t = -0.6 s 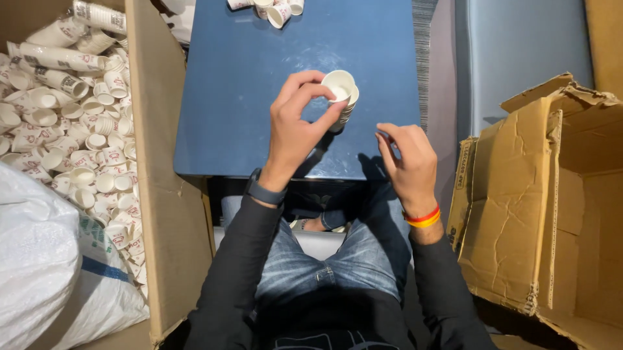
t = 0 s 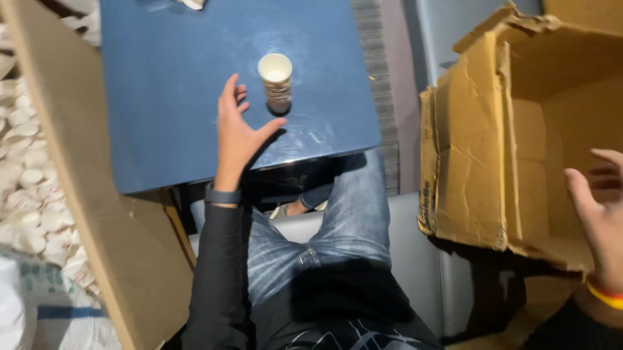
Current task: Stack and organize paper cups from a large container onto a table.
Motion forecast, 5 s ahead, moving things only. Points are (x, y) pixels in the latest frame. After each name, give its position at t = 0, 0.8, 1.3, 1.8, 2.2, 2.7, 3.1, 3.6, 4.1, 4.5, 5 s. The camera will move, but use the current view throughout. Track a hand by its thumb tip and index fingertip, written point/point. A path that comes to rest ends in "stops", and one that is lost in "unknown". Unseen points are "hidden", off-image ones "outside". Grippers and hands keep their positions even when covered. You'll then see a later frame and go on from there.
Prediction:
stack of white paper cups: (276, 84) (276, 84) (276, 84) (276, 84) (276, 84) (276, 84) (278, 86) (297, 133) (315, 197) (319, 173) (330, 192)
clear plastic sleeve: hidden hidden hidden (122, 207) (258, 207) (279, 201) (277, 209) (280, 186) (268, 191) stops
left hand: (282, 120)/(232, 73) (251, 119)/(241, 120) (236, 124)/(228, 124) (178, 201)/(199, 165) (224, 188)/(230, 170) (260, 186)/(256, 179) (263, 188)/(255, 177) (272, 191)/(254, 168) (271, 190)/(251, 166) (273, 191)/(257, 170) (272, 197)/(259, 176)
right hand: (572, 181)/(589, 173) (262, 231)/(256, 225) outside (165, 237)/(127, 245) (293, 219)/(275, 210) (287, 113)/(313, 48) (278, 112)/(294, 59) (292, 169)/(329, 102) (345, 185)/(304, 168) (299, 190)/(345, 157) (375, 193)/(318, 164)

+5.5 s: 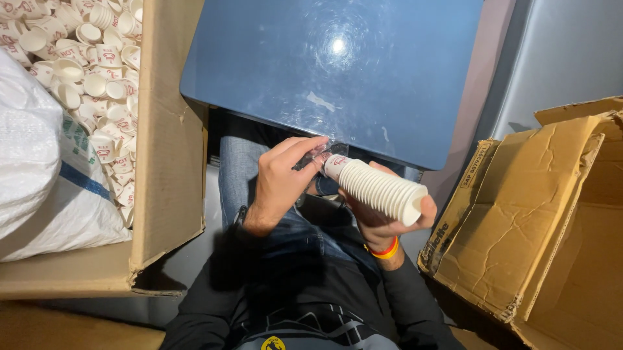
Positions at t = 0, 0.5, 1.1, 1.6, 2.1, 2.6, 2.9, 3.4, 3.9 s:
stack of white paper cups: (375, 189) (378, 143) (373, 145) (373, 130) (373, 131) (386, 131) (392, 139) (395, 160) (380, 187)
clear plastic sleeve: (327, 156) (314, 173) (320, 166) (319, 172) (316, 191) (323, 189) (319, 192) stops
left hand: (321, 158)/(322, 135) (333, 172)/(332, 137) (338, 172)/(336, 134) (346, 176)/(339, 138) (339, 177)/(338, 138) (343, 182)/(336, 132) (337, 174)/(331, 126) (340, 177)/(326, 119) (339, 173)/(318, 113)
right hand: (396, 201)/(390, 169) (355, 169)/(428, 132) (351, 169)/(422, 129) (372, 146)/(416, 102) (368, 147)/(417, 102) (367, 154)/(433, 129) (373, 161)/(442, 134) (357, 169)/(429, 169) (391, 205)/(385, 166)

